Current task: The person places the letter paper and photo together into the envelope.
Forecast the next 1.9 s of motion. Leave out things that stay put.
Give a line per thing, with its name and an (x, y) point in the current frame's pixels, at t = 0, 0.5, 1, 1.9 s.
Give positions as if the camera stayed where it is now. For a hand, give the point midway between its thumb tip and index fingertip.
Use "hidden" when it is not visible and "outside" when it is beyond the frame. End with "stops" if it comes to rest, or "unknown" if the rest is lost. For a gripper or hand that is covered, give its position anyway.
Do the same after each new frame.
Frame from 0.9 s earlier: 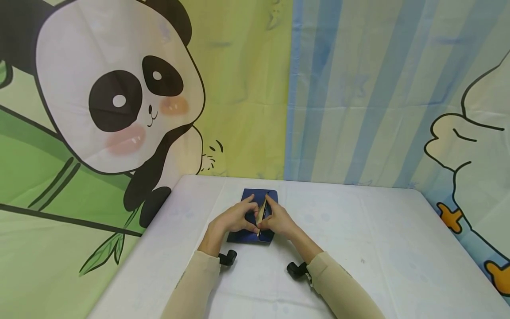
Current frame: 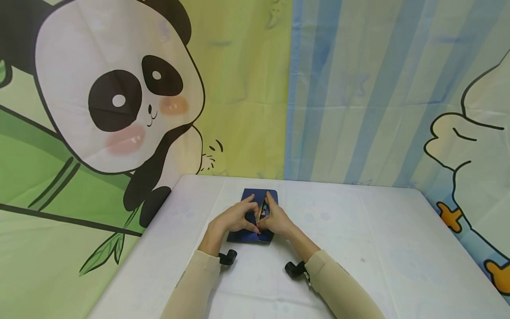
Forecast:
right hand: (260, 209) (260, 209) (260, 209) (273, 207)

